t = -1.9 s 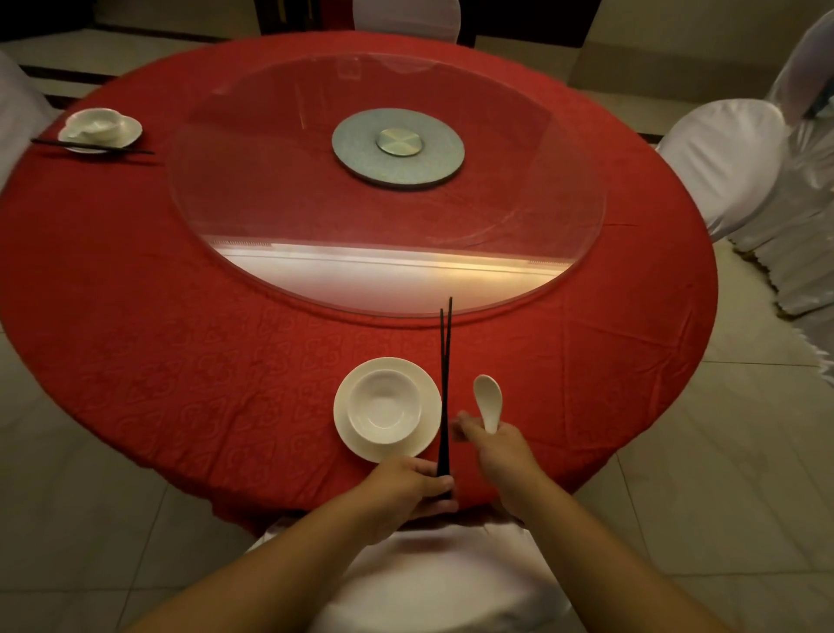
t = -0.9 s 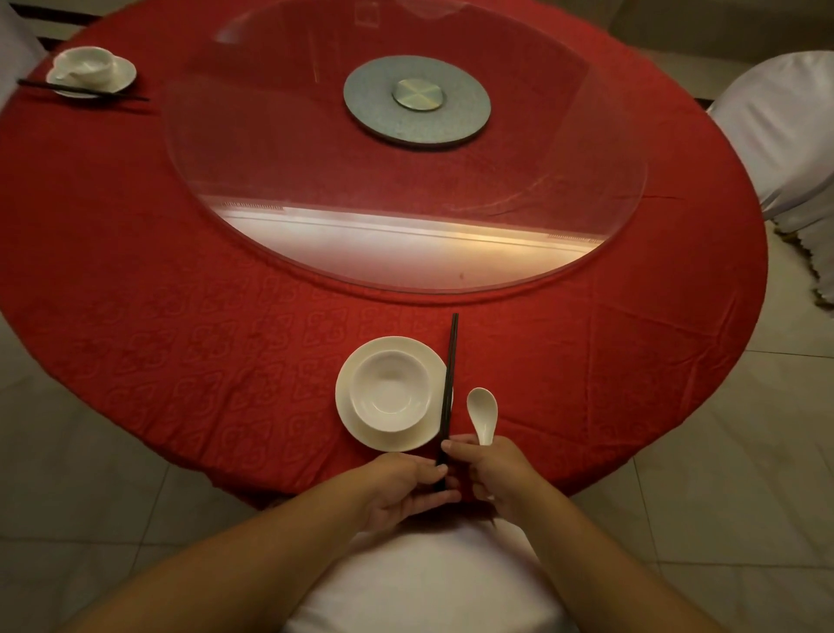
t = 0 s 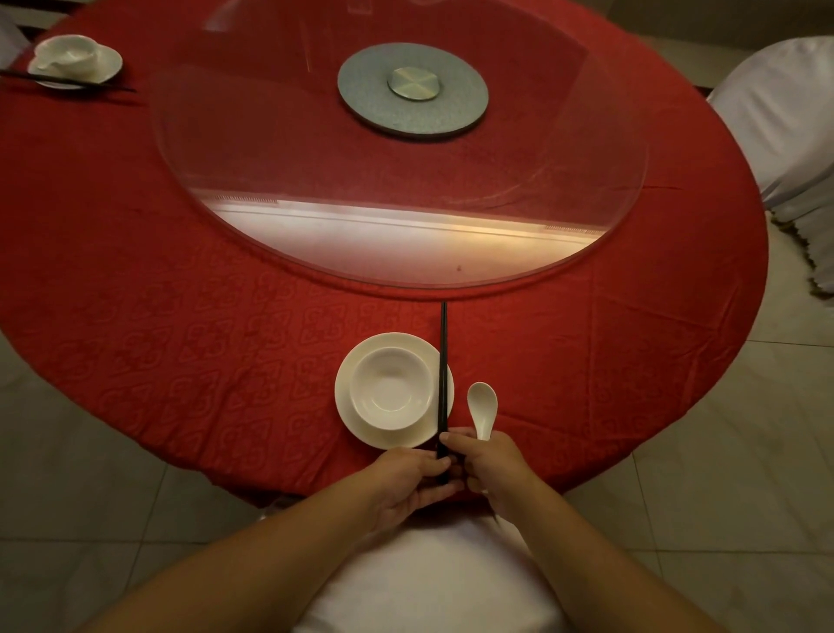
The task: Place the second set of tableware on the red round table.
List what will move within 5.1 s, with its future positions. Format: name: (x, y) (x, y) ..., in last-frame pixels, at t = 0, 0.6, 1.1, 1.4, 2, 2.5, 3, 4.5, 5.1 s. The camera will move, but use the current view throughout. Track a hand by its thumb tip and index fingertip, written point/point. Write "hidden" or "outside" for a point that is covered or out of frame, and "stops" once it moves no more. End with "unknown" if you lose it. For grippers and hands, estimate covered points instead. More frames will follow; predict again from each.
white ceramic soup spoon: (483, 415) (484, 417) (485, 416) (485, 416) (521, 403) (420, 380) (397, 395) (413, 397) (413, 397)
left hand: (449, 466)/(463, 455) (448, 464)/(460, 451) (448, 465)/(461, 453) (449, 465)/(461, 452) (377, 485)/(378, 474) (355, 392)/(350, 377) (360, 404)/(358, 382) (361, 401)/(356, 381) (335, 389)/(328, 382)
right hand: (442, 440)/(441, 441) (442, 441)/(440, 442) (441, 441)/(440, 441) (440, 439)/(439, 442) (515, 413)/(501, 421) (440, 385)/(439, 389) (412, 392)/(413, 388) (436, 421)/(442, 403) (439, 405)/(442, 410)

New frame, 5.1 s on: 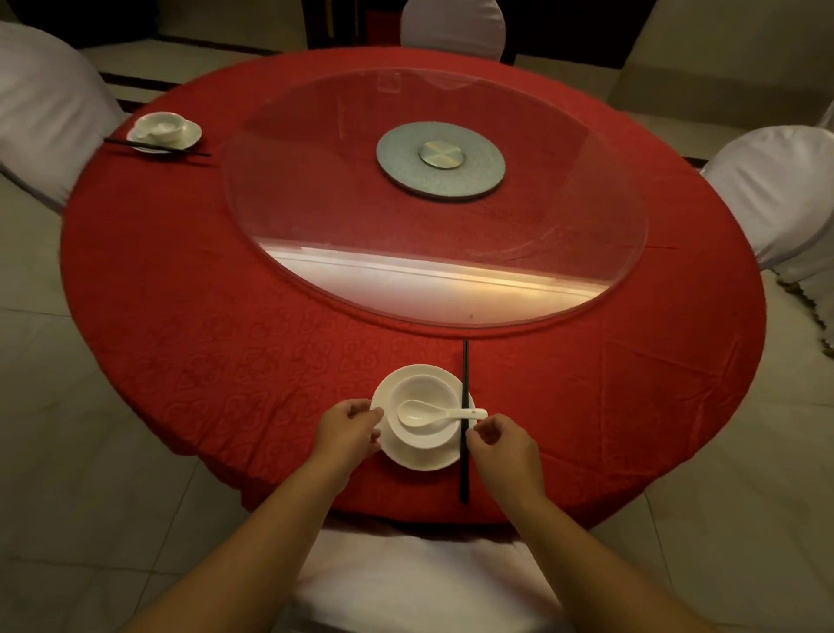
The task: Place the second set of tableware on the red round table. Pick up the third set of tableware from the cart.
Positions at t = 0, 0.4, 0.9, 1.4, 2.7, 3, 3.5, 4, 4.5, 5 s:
left hand: (374, 410)/(367, 405) (194, 502)/(195, 504) unknown
right hand: (466, 430)/(469, 434) (307, 455)/(314, 454) outside unknown

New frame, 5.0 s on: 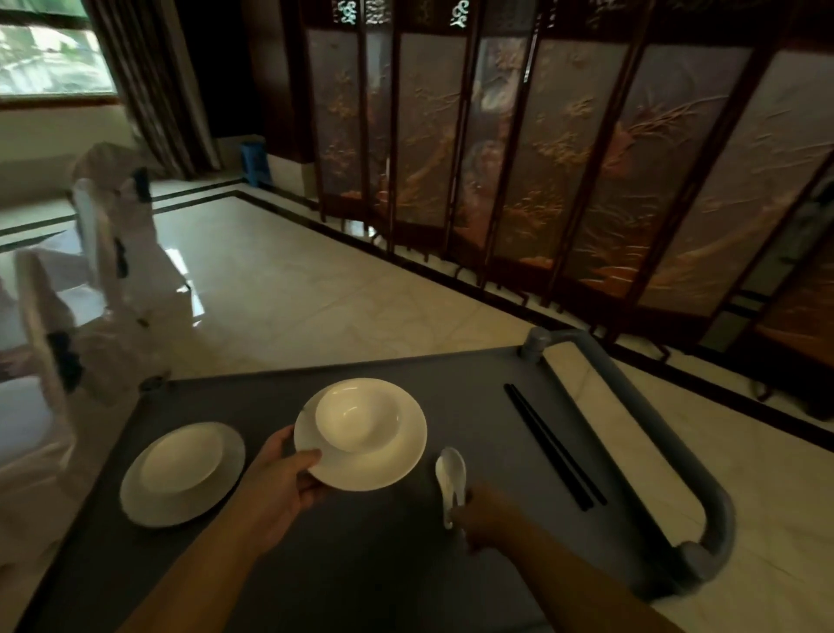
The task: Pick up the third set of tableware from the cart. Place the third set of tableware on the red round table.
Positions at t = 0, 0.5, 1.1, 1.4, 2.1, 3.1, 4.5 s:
white plate with small bowl: (360, 432) (408, 418) (420, 430) (423, 427) (413, 415) outside hidden
white ceramic soup spoon: (455, 479) (550, 438) (565, 444) (558, 443) (556, 434) outside hidden
pair of black chopsticks: (556, 442) (556, 442) (556, 442) (547, 443) (566, 421) outside hidden
left hand: (324, 455)/(310, 422) (372, 436)/(358, 405) (386, 456)/(367, 427) (387, 454)/(368, 424) (377, 438)/(357, 408) (787, 532)/(785, 497) unknown
right hand: (455, 519)/(468, 503) (558, 458)/(558, 472) (572, 469)/(581, 468) (567, 470)/(575, 465) (562, 448)/(569, 447) outside unknown

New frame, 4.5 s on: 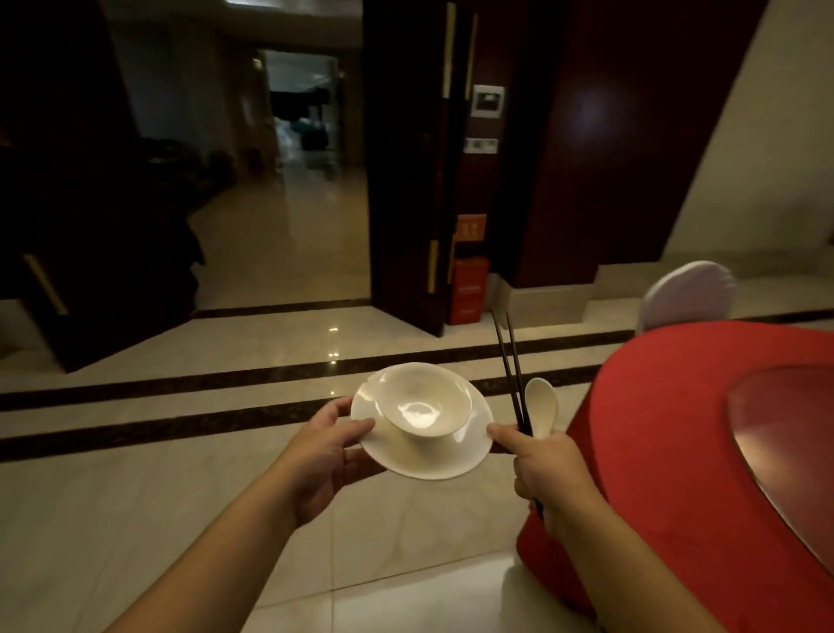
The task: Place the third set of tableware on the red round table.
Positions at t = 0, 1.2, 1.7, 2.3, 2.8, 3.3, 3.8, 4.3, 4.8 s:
white plate with small bowl: (422, 418) (554, 251) (616, 239) (726, 243) (780, 291) (753, 320) (735, 334) (730, 337) (734, 324)
white ceramic soup spoon: (541, 411) (600, 253) (654, 245) (759, 249) (782, 295) (734, 320) (711, 334) (706, 336) (713, 322)
pair of black chopsticks: (521, 412) (590, 250) (648, 245) (757, 254) (786, 304) (738, 327) (715, 339) (711, 341) (715, 330)
left hand: (374, 422)/(368, 400) (536, 242)/(537, 240) (603, 227)/(607, 226) (711, 237)/(721, 235) (774, 288)/(789, 290) (755, 318)/(769, 323) (739, 332)/(753, 335) (736, 336)/(749, 343) (739, 308)/(737, 309)
right hand: (494, 427)/(496, 435) (576, 259)/(575, 264) (634, 245)/(630, 253) (739, 250)/(734, 256) (770, 295)/(761, 296) (730, 320)/(725, 319) (709, 332)/(708, 332) (708, 335)/(701, 334) (718, 323)/(715, 324)

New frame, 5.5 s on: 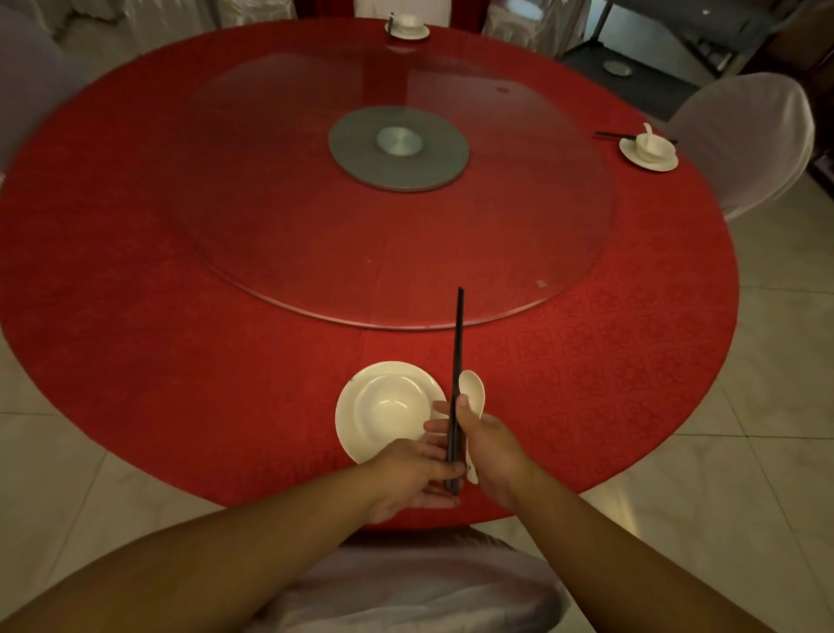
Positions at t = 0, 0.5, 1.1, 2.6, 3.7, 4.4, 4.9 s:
white ceramic soup spoon: (472, 402) (483, 439) (471, 439) (475, 400) (433, 384) (399, 416) (411, 410)
pair of black chopsticks: (456, 393) (449, 420) (438, 423) stops
left hand: (464, 473)/(465, 467) (462, 490)/(464, 492) (447, 498)/(452, 500) (343, 415)/(343, 399) (350, 398)/(347, 392) (357, 417)/(355, 399) (354, 418)/(361, 403)
right hand: (461, 396)/(433, 412) (446, 454)/(448, 461) (433, 459)/(443, 462) (438, 418)/(447, 421) (446, 389)/(434, 391) (414, 399)/(405, 396) (466, 379)/(461, 384)

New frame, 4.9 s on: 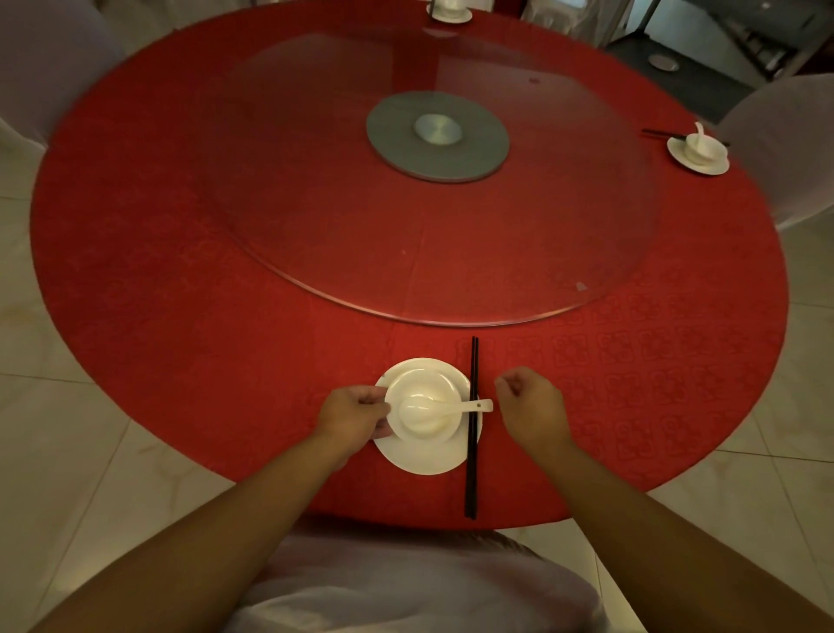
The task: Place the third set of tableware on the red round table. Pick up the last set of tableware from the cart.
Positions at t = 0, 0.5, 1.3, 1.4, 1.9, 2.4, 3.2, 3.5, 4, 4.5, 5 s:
left hand: (384, 412)/(392, 397) (385, 411)/(392, 398) (388, 409)/(392, 398) (389, 407)/(390, 397) (376, 396)/(377, 394) (567, 316)/(560, 312) outside outside outside outside outside
right hand: (502, 381)/(496, 386) (466, 425)/(480, 439) (470, 430)/(479, 443) (470, 431)/(479, 446) (484, 436)/(490, 433) (671, 352)/(671, 351) outside outside outside outside outside

